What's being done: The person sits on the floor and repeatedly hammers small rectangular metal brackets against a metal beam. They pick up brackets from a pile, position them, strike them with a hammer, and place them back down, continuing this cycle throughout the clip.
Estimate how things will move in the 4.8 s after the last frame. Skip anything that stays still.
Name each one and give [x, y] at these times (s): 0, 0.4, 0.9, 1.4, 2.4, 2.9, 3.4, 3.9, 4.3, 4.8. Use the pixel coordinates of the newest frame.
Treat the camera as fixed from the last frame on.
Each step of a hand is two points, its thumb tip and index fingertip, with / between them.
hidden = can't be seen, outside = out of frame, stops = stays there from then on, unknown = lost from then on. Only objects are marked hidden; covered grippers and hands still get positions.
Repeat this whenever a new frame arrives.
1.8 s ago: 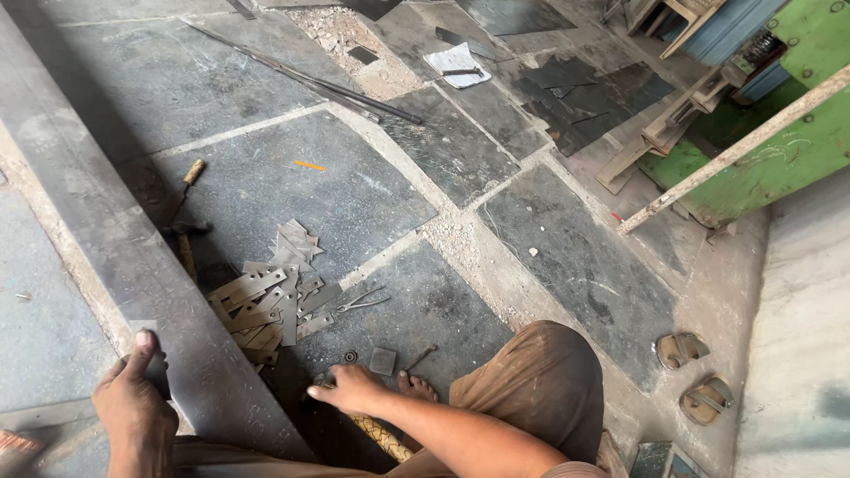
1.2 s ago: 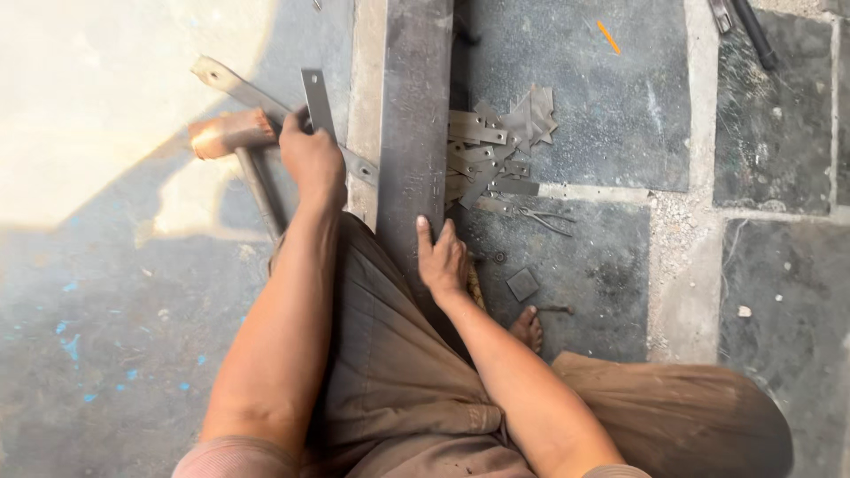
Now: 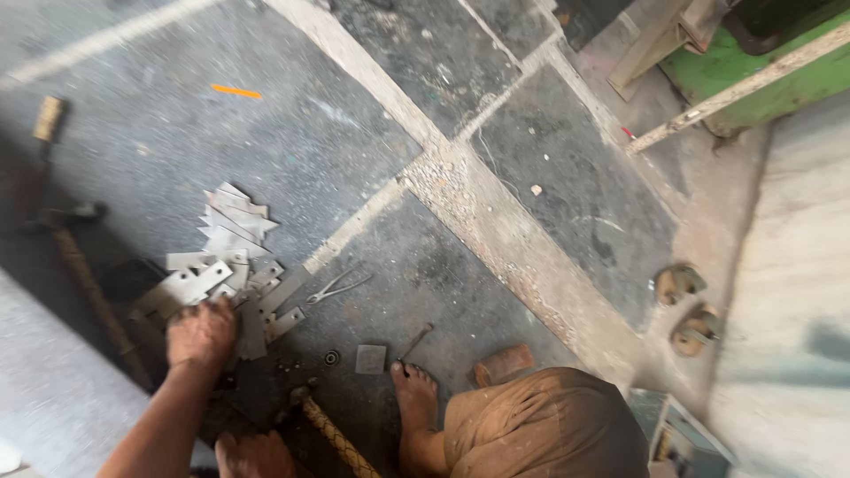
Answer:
ball-peen hammer with patterned yellow handle: [332, 436] [332, 436] [326, 455] [314, 456] outside outside outside outside [248, 466] outside
flat metal bracket with hole: hidden [106, 399] [73, 435] [122, 431] [141, 433] [148, 432] [142, 440] [142, 441] outside outside
left hand: [215, 314]/[213, 298] [141, 411]/[122, 391] [98, 465]/[3, 475] [110, 457]/outside [150, 450]/outside [135, 462]/outside [129, 473]/outside [129, 475]/outside outside [37, 444]/outside
right hand: [182, 474]/[225, 442] [231, 445]/[265, 428] [334, 477]/[344, 457] outside/[324, 463] outside/[236, 430] outside/[140, 472] outside outside/[153, 467] [265, 452]/[285, 441] [261, 394]/[281, 375]

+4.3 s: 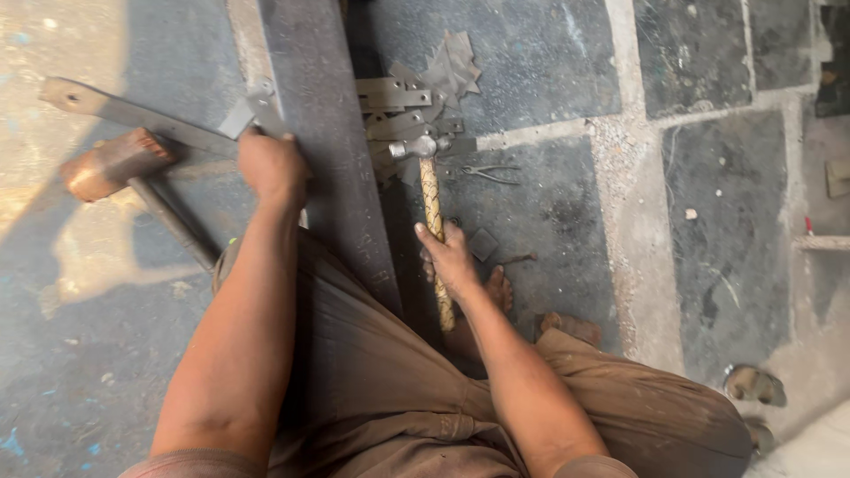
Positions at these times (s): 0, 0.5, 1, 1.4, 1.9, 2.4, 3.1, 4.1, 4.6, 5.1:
ball-peen hammer with patterned yellow handle: [432, 212] [422, 244] [421, 235] [421, 235] [428, 254] [447, 128] [447, 188] [390, 176] [407, 183] [420, 268]
flat metal bracket with hole: [268, 118] [257, 133] stops
flat metal bracket with hole: hidden hidden [424, 133] [333, 141] [341, 156] [340, 166] [338, 176] [342, 172] [330, 159] [262, 187]
left hand: [291, 141]/[271, 137] [321, 111]/[270, 111] [315, 107]/[284, 122] [273, 96]/[281, 111] [352, 168]/[317, 117] [353, 174]/[316, 169] [347, 179]/[314, 176] [350, 176]/[321, 177] [334, 163]/[316, 173] [300, 114]/[266, 118]
right hand: [417, 226]/[427, 233] [422, 195]/[437, 195] [412, 142]/[426, 142] [325, 194]/[347, 163] [410, 277]/[428, 265] [439, 181]/[449, 155] [433, 217]/[457, 177] [407, 212]/[408, 167] [405, 215]/[423, 195] [424, 249]/[439, 249]

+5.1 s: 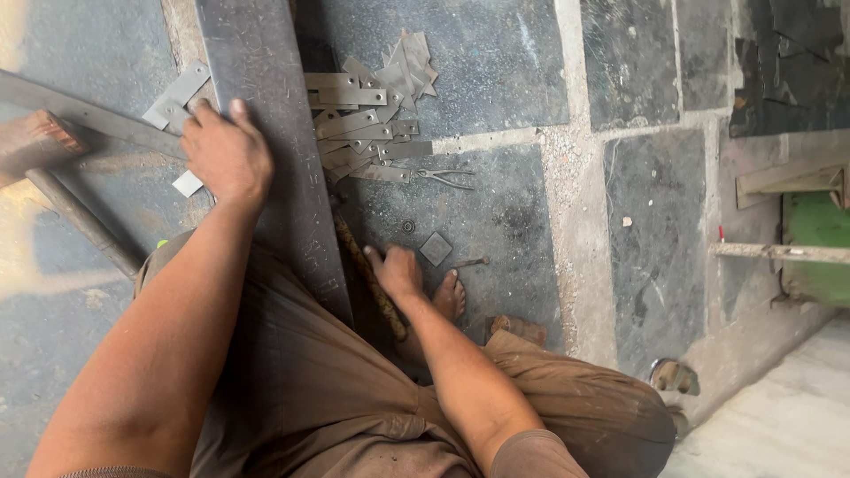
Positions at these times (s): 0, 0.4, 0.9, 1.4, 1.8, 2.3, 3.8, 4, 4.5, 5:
ball-peen hammer with patterned yellow handle: [365, 268] [371, 285] [371, 285] [354, 263] [363, 257] [469, 161] [352, 181] [340, 183] [384, 263] [373, 280]
flat metal bracket with hole: hidden hidden [366, 130] [268, 152] [282, 174] [282, 177] [289, 178] [288, 177] [192, 131] [191, 95]
left hand: [235, 104]/[196, 105] [248, 97]/[219, 112] [235, 88]/[233, 112] [268, 138]/[213, 109] [300, 173]/[287, 151] [293, 184]/[237, 160] [297, 182]/[246, 170] [296, 179]/[253, 169] [212, 129]/[187, 129] [255, 95]/[195, 92]
right hand: [369, 249]/[385, 249] [403, 143]/[406, 133] [371, 119]/[370, 111] [369, 253]/[367, 256] [354, 251]/[361, 252] [431, 211]/[447, 168] [350, 214]/[370, 173] [350, 217]/[365, 175] [369, 267]/[377, 270] [386, 194]/[402, 178]

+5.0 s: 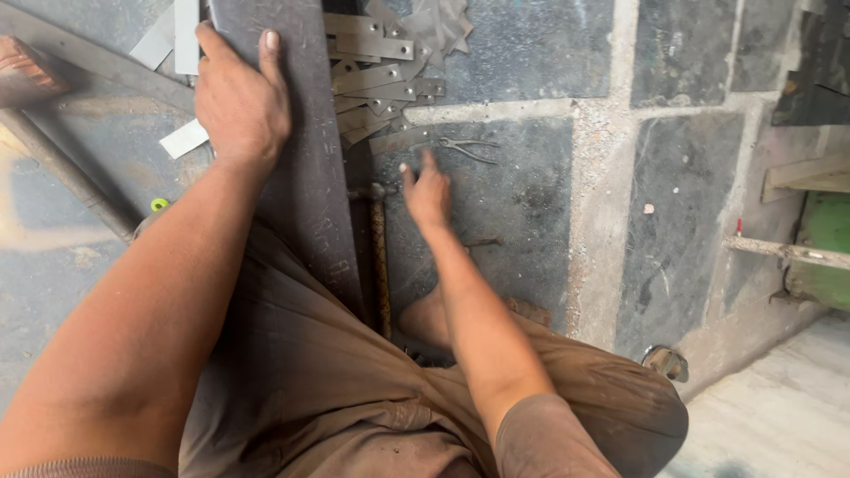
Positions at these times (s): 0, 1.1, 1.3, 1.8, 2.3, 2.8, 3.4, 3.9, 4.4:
ball-peen hammer with patterned yellow handle: [380, 252] [378, 245] [378, 234] [453, 139] [460, 182] [399, 110] [393, 145] [408, 121] [390, 181]
flat metal bracket with hole: [401, 139] [294, 114] [298, 104] [291, 90] [295, 114] [296, 117] [293, 120] [298, 117] [256, 75]
left hand: [262, 39]/[191, 29] [305, 104]/[236, 84] [295, 97]/[220, 91] [297, 122]/[260, 110] [308, 142]/[260, 138] [303, 138]/[260, 141] [302, 143]/[257, 144] [301, 139]/[262, 145] [260, 93]/[226, 96]
right hand: [401, 162]/[418, 145] [371, 225]/[391, 224] [371, 238]/[384, 235] [424, 163]/[441, 139] [446, 231]/[482, 174] [396, 158]/[422, 110] [394, 200]/[428, 152] [395, 173]/[428, 125] [369, 193]/[383, 200]

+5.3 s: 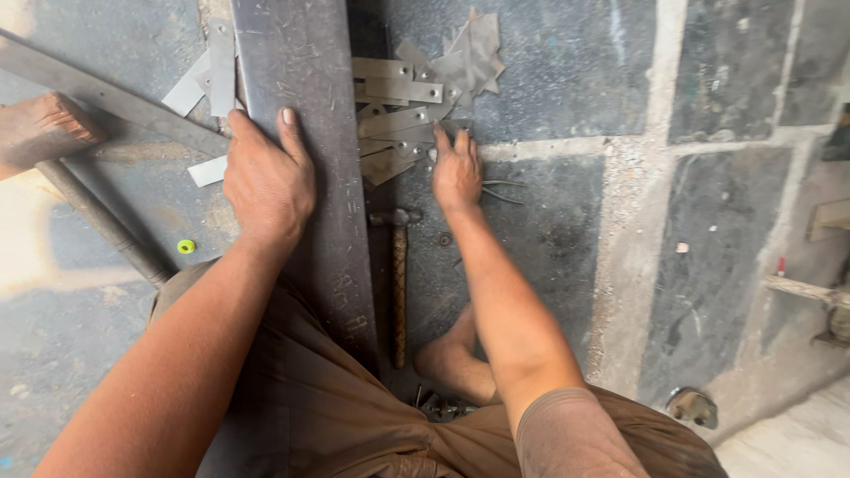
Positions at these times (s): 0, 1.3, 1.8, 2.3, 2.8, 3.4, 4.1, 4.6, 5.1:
ball-peen hammer with patterned yellow handle: [400, 276] [404, 281] [429, 243] [380, 220] [394, 237] [387, 232] [430, 239] [418, 287] [405, 293]
flat metal bracket with hole: [452, 133] [300, 165] [324, 172] [329, 186] [327, 185] [322, 179] [300, 164] hidden hidden
left hand: [286, 114]/[246, 126] [315, 176]/[289, 163] [323, 186]/[271, 168] [324, 191]/[284, 183] [324, 192]/[282, 185] [322, 189]/[282, 179] [299, 168]/[275, 163] [292, 124]/[214, 105] [308, 116]/[226, 103]
right hand: [447, 150]/[439, 123] [397, 274]/[420, 243] [417, 235]/[424, 226] [409, 237]/[428, 196] [410, 251]/[423, 216] [392, 239]/[407, 197] [412, 240]/[428, 239] [400, 276]/[416, 278] [421, 147]/[428, 120]

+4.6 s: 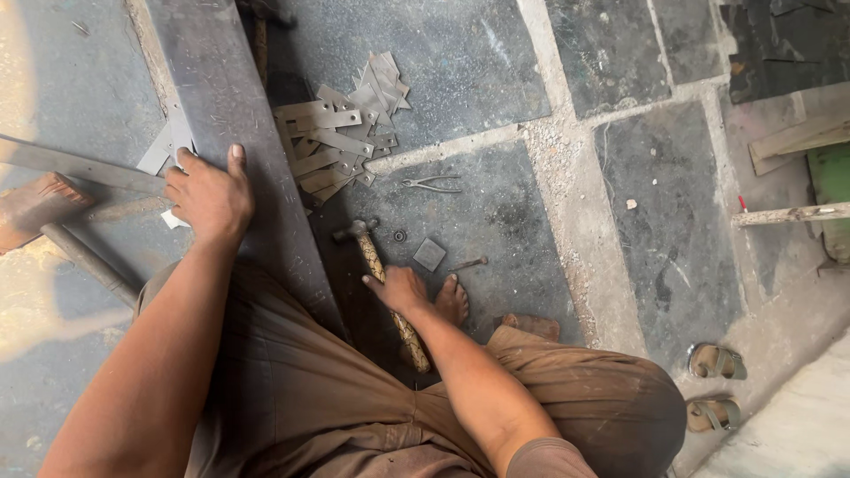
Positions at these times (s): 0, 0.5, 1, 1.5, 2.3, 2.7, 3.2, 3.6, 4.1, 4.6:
ball-peen hammer with patterned yellow handle: [381, 279] [371, 287] [371, 287] [371, 287] [374, 248] [363, 174] [314, 149] [272, 149] [286, 144] [313, 174]
flat metal bracket with hole: hidden hidden [359, 135] [319, 177] [258, 178] [261, 181] [263, 181] [263, 179] stops
left hand: [232, 152]/[170, 153] [241, 139]/[176, 144] [249, 139]/[185, 141] [298, 187]/[290, 178] [263, 182]/[225, 182] [267, 186]/[239, 188] [269, 186]/[242, 189] [269, 184]/[241, 187] [269, 185]/[244, 188] [264, 177]/[239, 193]
right hand: [365, 275]/[383, 277] [351, 157]/[351, 136] [351, 142]/[362, 128] [326, 172]/[339, 137] [357, 238]/[362, 238] [339, 199]/[343, 168] [316, 189]/[324, 140] [298, 189]/[299, 135] [301, 183]/[309, 130] [319, 202]/[335, 168]

